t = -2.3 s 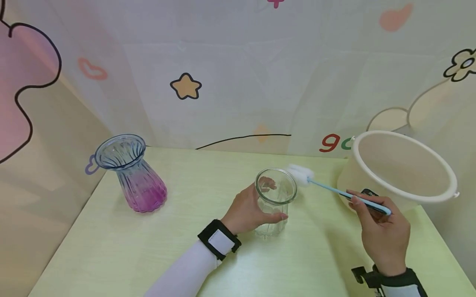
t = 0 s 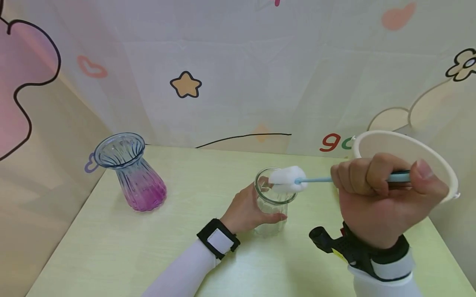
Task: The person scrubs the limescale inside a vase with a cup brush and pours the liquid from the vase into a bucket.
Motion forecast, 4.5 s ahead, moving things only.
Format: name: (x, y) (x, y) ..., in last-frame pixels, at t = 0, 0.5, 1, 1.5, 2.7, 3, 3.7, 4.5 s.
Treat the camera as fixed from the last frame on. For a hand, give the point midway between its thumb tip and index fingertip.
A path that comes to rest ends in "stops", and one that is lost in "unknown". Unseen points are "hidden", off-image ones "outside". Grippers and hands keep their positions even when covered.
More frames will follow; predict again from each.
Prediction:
blue-handled cup brush with white sponge head: (327, 180) (310, 181) (294, 185) (281, 190) (281, 193) (280, 194) (276, 191) (280, 196)
right hand: (391, 179) (357, 172) (330, 167) (301, 171) (287, 169) stops

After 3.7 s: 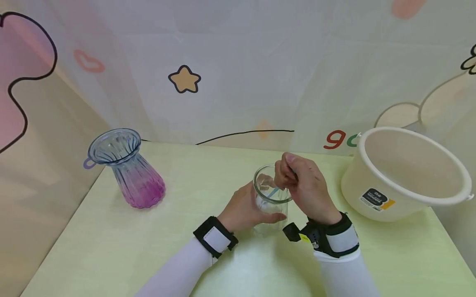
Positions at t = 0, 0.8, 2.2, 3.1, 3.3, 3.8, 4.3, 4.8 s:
blue-handled cup brush with white sponge head: (275, 191) (279, 196) (281, 195) (285, 197) (285, 199) (287, 197) (284, 193) (288, 194)
right hand: (290, 166) (289, 167) (289, 164) (292, 167) (291, 168) (296, 163) stops

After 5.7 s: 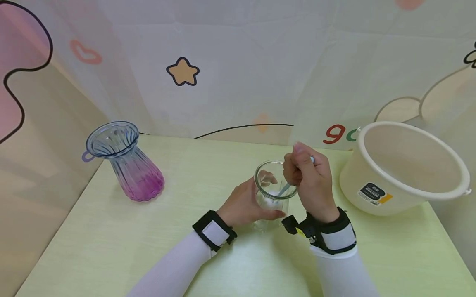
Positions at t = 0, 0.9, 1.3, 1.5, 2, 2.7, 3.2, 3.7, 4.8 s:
blue-handled cup brush with white sponge head: (285, 188) (285, 189) (285, 189) (286, 186) (282, 185) (283, 186) (285, 182) (272, 185) (278, 185)
right hand: (296, 160) (286, 160) (287, 161) (296, 160) (291, 162) (292, 161) (306, 162) (280, 163) (294, 159)

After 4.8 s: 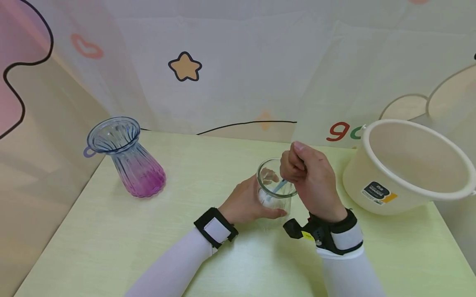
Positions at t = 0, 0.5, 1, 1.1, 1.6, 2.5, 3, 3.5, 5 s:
blue-handled cup brush with white sponge head: (281, 184) (280, 186) (292, 184) (290, 184) (283, 188) (295, 180) (301, 175) (313, 178) (382, 188)
right hand: (298, 157) (294, 159) (315, 153) (310, 153) (292, 159) (321, 157) (333, 151) (353, 162) (442, 195)

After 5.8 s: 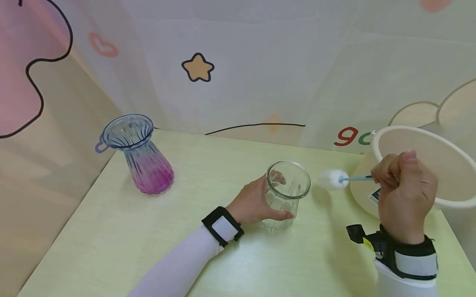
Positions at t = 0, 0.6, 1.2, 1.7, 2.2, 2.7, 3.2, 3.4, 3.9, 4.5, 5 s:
blue-handled cup brush with white sponge head: (363, 177) (346, 169) (341, 171) (342, 184) (339, 194) (335, 203) (342, 209) stops
right hand: (393, 165) (360, 162) (349, 163) (351, 184) (351, 207) (348, 222) (344, 216) (335, 209) (296, 193) (278, 184) (281, 180)

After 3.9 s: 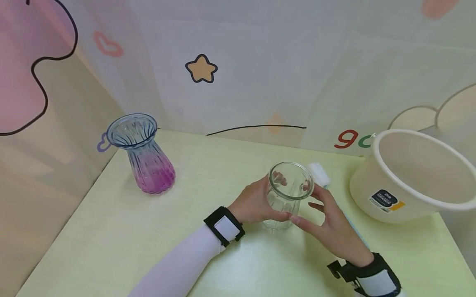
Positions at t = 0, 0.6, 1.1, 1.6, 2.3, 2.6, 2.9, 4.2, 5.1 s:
clear glass vase: (286, 197) (285, 197) (289, 194) (322, 182) (366, 174) (379, 169) (380, 163) (400, 159) (442, 138)
left hand: (288, 195) (288, 194) (290, 194) (304, 188) (333, 182) (342, 176) (351, 161) (379, 157) (394, 162)
right hand: (298, 194) (279, 185) (282, 182) (326, 163) (389, 149) (392, 150) (396, 147) (416, 150) (451, 137)

